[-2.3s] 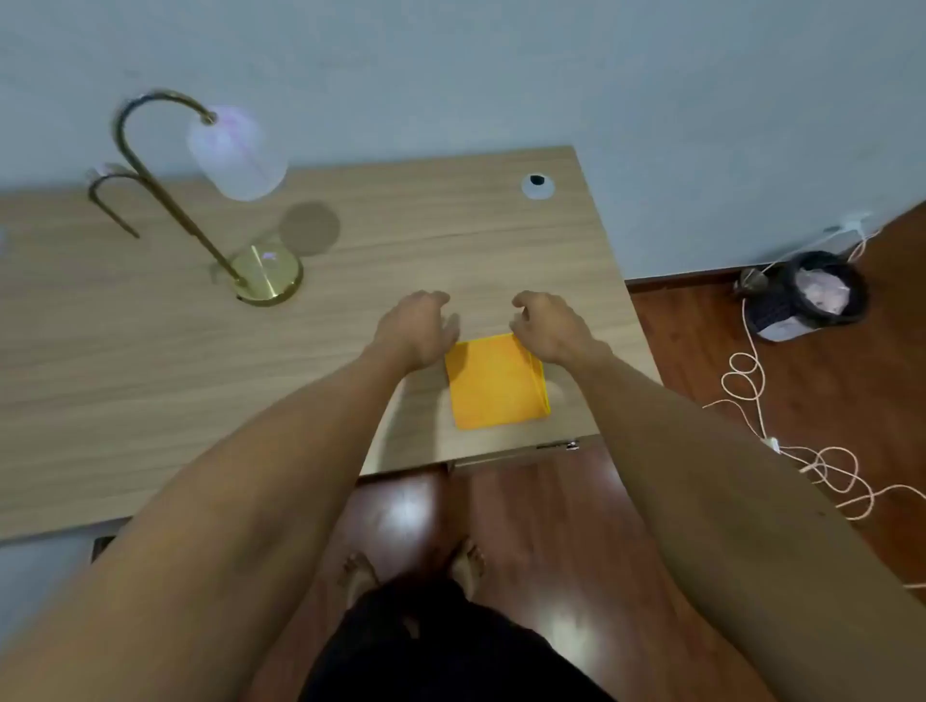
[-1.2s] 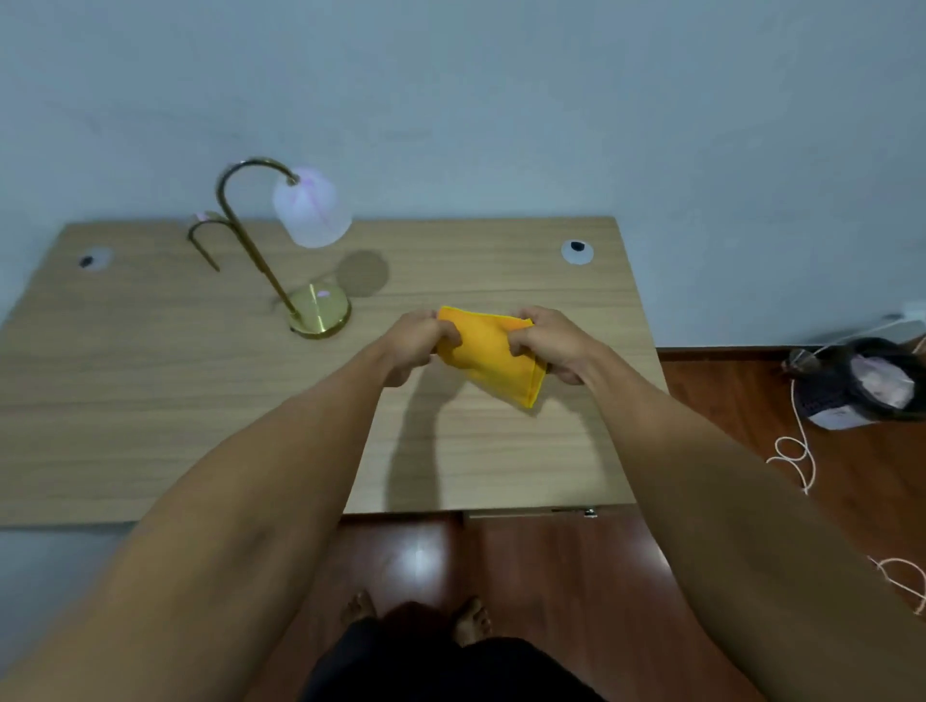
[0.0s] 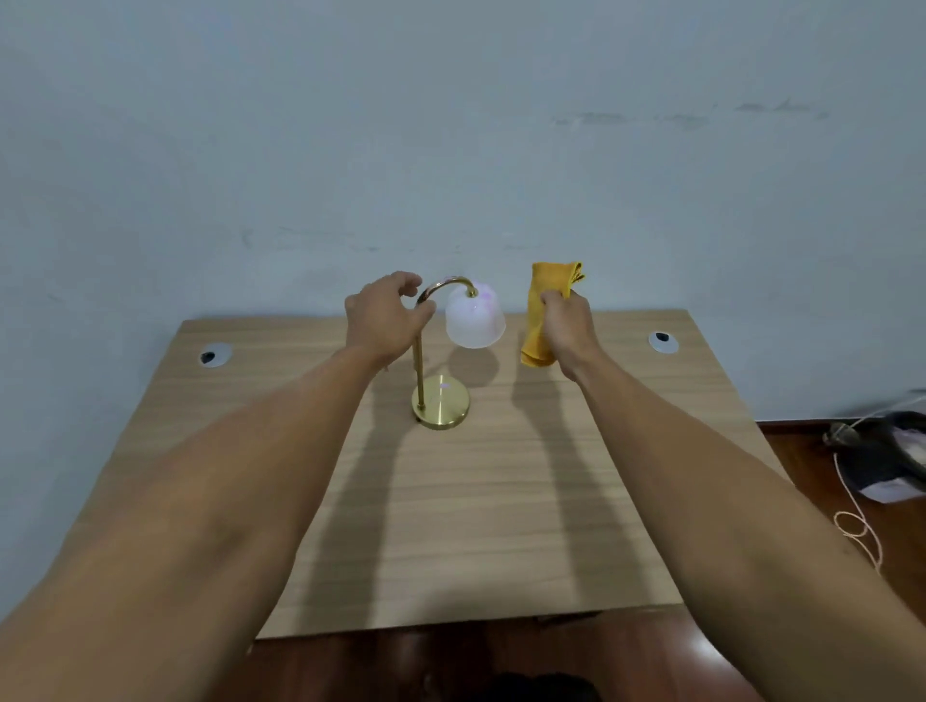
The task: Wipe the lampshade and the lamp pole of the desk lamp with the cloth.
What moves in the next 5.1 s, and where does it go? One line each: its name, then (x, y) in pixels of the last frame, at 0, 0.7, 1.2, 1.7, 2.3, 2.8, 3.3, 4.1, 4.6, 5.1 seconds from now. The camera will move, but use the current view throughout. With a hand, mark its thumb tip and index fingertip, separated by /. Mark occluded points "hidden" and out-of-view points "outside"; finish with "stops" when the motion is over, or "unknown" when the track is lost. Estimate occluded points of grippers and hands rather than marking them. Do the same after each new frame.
yellow cloth: (547, 307) (487, 285) (487, 290) (482, 289) (479, 281) (480, 284) (481, 284) (492, 350) (474, 316) (510, 301)
left hand: (428, 300)/(419, 287) (423, 300)/(412, 315) stops
right hand: (547, 299)/(545, 308) (495, 262)/(474, 292) (485, 298)/(478, 281) (481, 294)/(469, 278) (485, 279)/(465, 296) (484, 279)/(479, 302) (490, 279)/(482, 299) (514, 332)/(490, 331) (459, 351)/(471, 315) (510, 306)/(487, 313)

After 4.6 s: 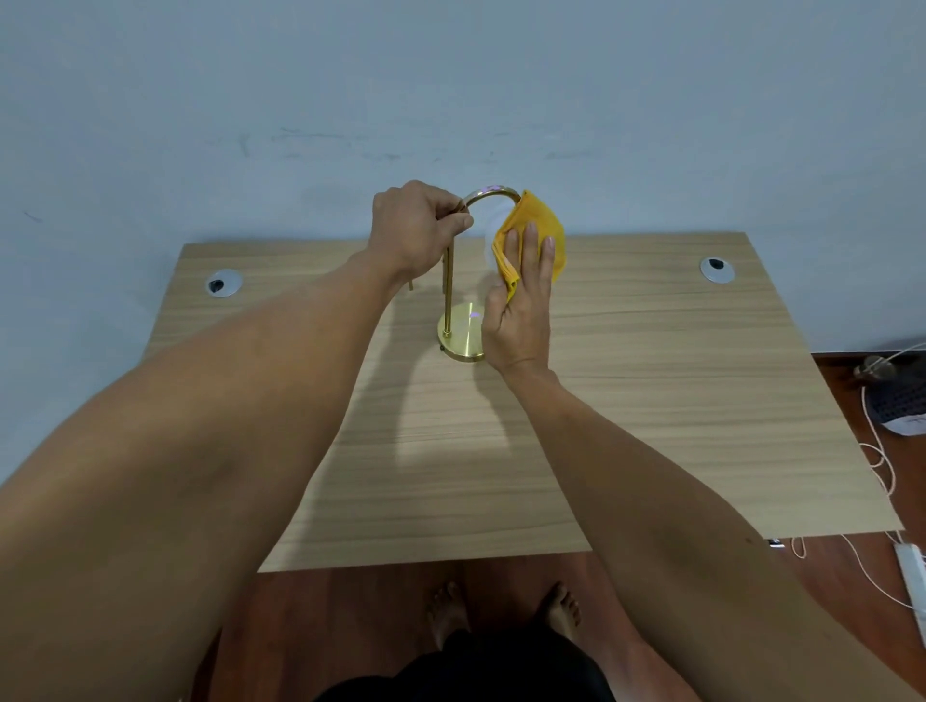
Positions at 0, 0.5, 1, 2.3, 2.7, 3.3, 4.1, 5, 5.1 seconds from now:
yellow cloth: (530, 239) (579, 220) (581, 245) (554, 190) (550, 225) (549, 232) (517, 201) stops
right hand: (506, 281)/(520, 237) (572, 225)/(542, 234) (592, 239)/(571, 253) (567, 169)/(551, 193) (566, 188)/(536, 212) (566, 191)/(540, 209) (496, 196)/(479, 181) (490, 231)/(482, 185) (494, 213)/(493, 172)

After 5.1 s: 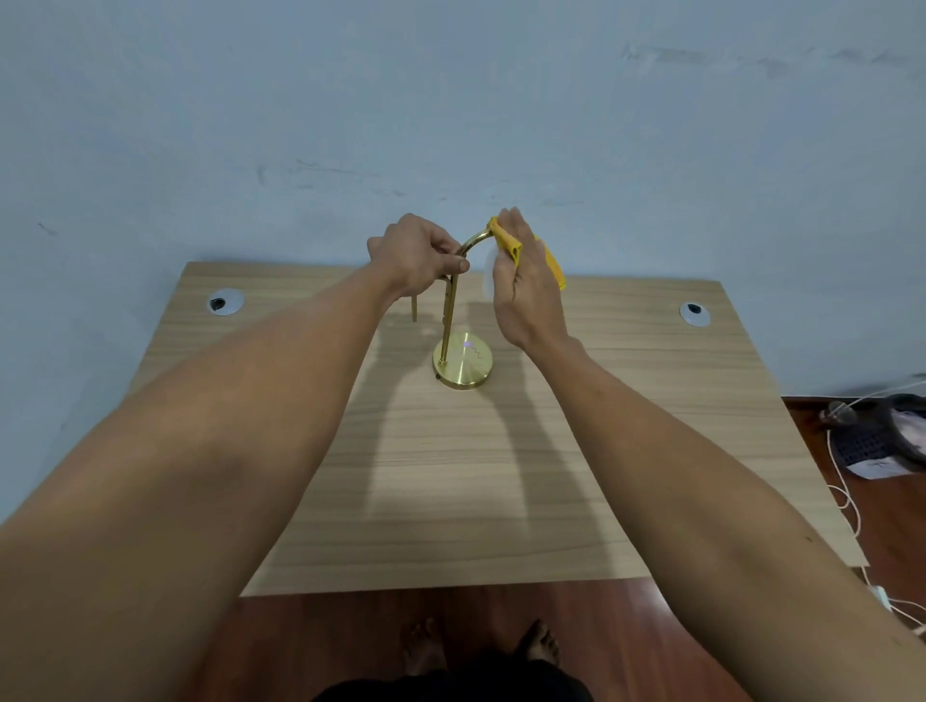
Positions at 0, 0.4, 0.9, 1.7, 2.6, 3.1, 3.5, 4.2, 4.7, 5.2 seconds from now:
yellow cloth: (524, 250) (512, 252) (515, 257) (520, 255) (520, 256) (514, 251) (516, 253) (506, 254) stops
left hand: (469, 263)/(460, 261) (469, 262)/(458, 261) (468, 268)/(458, 266) (469, 267)/(460, 266) (469, 267)/(461, 265) (469, 268)/(460, 265) (467, 268)/(457, 266) (475, 274)/(457, 269) (427, 324)/(399, 291) (419, 312)/(414, 305)
right hand: (501, 254)/(501, 217) (487, 284)/(473, 237) (495, 283)/(481, 235) (497, 282)/(487, 231) (496, 290)/(498, 234) (490, 281)/(482, 229) (495, 261)/(489, 224) (510, 250)/(492, 246) (505, 250)/(494, 249) (470, 282)/(461, 249)

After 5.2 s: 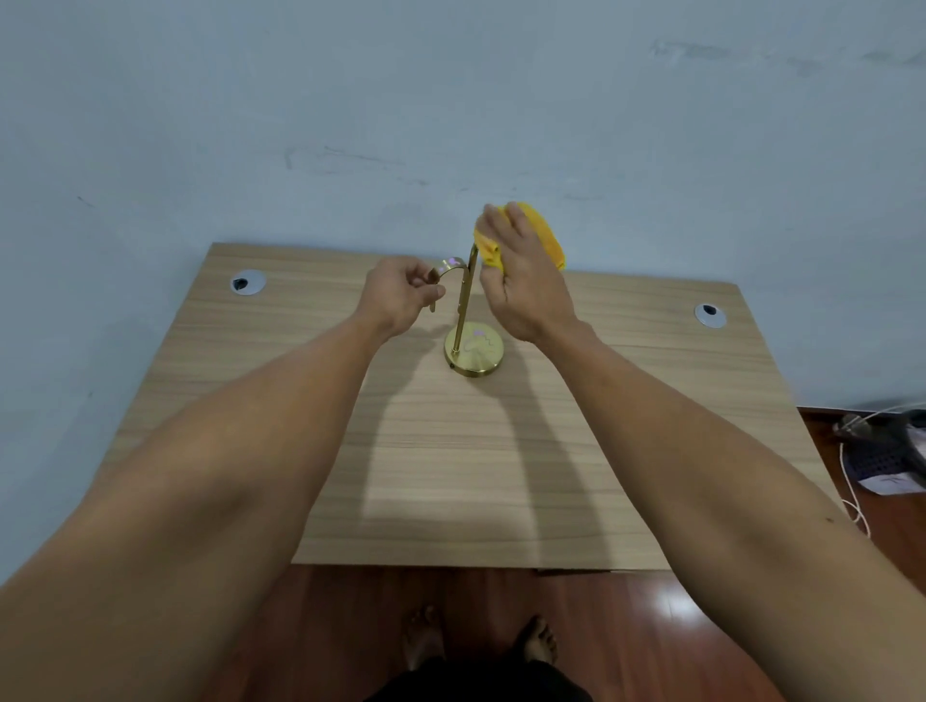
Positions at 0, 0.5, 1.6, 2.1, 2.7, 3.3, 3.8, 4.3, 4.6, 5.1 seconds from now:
yellow cloth: (522, 237) (513, 248) (452, 248) (453, 266) (445, 262) (491, 286) (451, 281) (455, 293) (462, 298) (494, 368)
left hand: (439, 295)/(435, 288) (438, 291)/(438, 287) (427, 314)/(432, 303) (430, 312)/(437, 301) (434, 308)/(434, 299) (436, 310)/(434, 301) (431, 314)/(436, 301) (430, 317)/(431, 305) (431, 315)/(435, 304) (461, 330)/(465, 343)
right hand: (491, 265)/(484, 234) (487, 291)/(478, 249) (434, 285)/(427, 252) (439, 304)/(435, 272) (450, 286)/(435, 260) (516, 289)/(494, 278) (470, 302)/(442, 294) (477, 312)/(454, 272) (471, 322)/(445, 317) (514, 343)/(503, 329)

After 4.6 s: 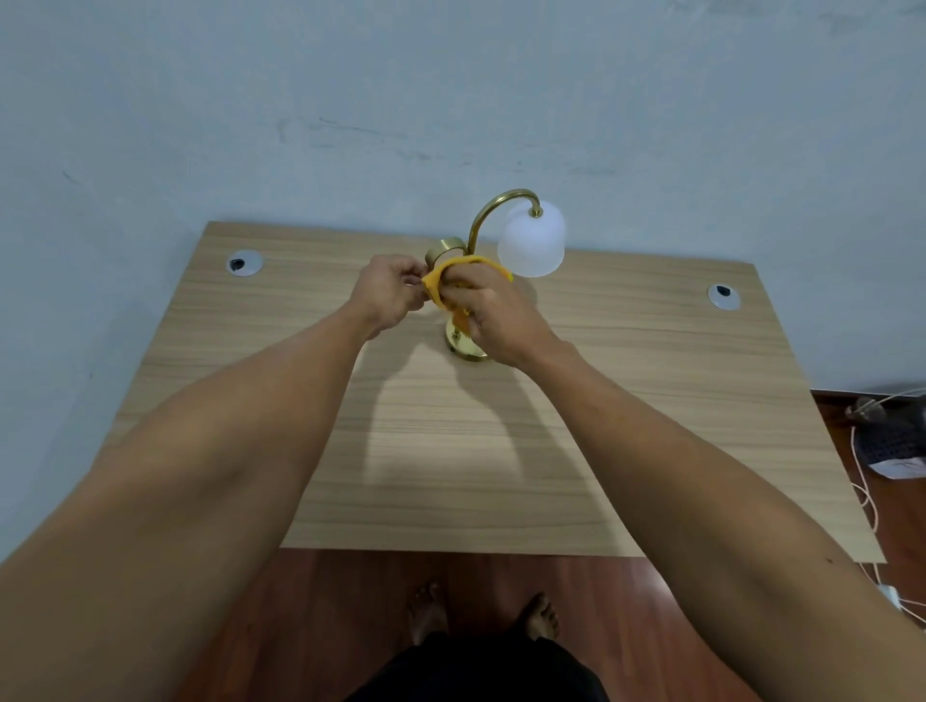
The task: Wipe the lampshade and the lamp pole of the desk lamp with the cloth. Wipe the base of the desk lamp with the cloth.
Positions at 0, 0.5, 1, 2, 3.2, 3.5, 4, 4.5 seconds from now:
yellow cloth: (460, 281) (494, 354) (510, 365) (512, 368) (490, 329) (493, 338) (494, 300) (492, 328)
left hand: (429, 297)/(433, 286) (459, 315)/(464, 328) (479, 331)/(476, 319) (465, 330)/(467, 334) (467, 285)/(454, 294) stops
right hand: (470, 306)/(443, 300) (515, 328)/(504, 313) (528, 346)/(519, 338) (518, 354)/(503, 358) (472, 367)/(468, 329) (479, 366)/(471, 341) (505, 308)/(495, 300) (482, 350)/(470, 323)

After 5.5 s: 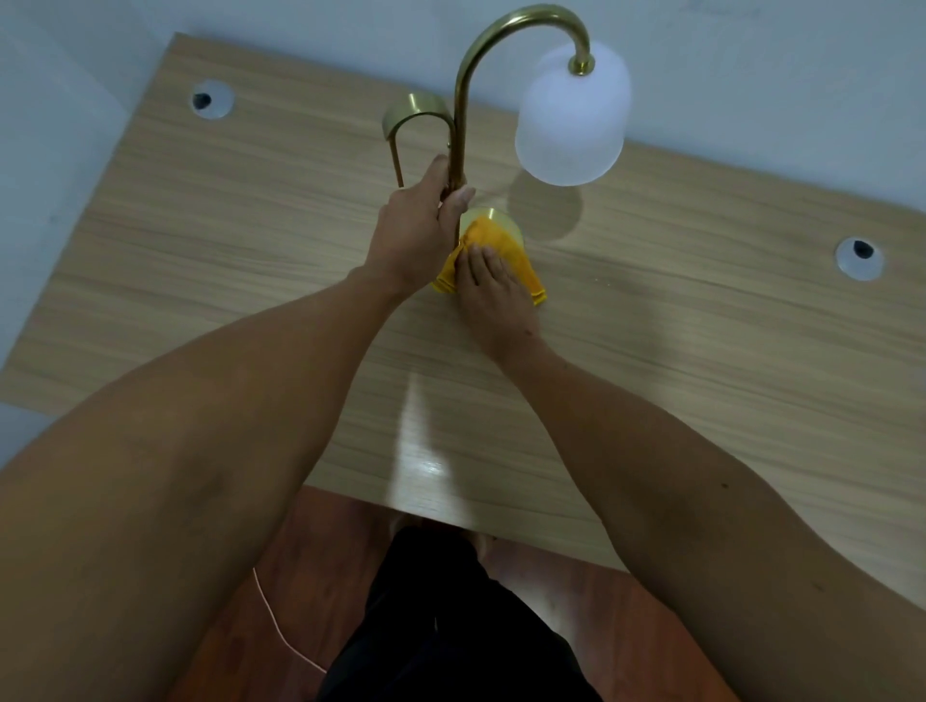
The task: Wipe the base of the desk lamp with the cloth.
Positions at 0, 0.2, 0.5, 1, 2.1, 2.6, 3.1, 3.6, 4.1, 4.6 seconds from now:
yellow cloth: (492, 259) (492, 268) (506, 246) (489, 273) (500, 264) (498, 230) (495, 256) (495, 230) (481, 280) (506, 257)
right hand: (475, 293)/(475, 278) (496, 299)/(479, 277) (520, 242)/(510, 215) (492, 296)/(480, 269) (501, 265)/(518, 248) (474, 238)/(494, 212) (481, 279)/(481, 246) (509, 259)/(484, 234) (475, 301)/(449, 291) (504, 290)/(495, 268)

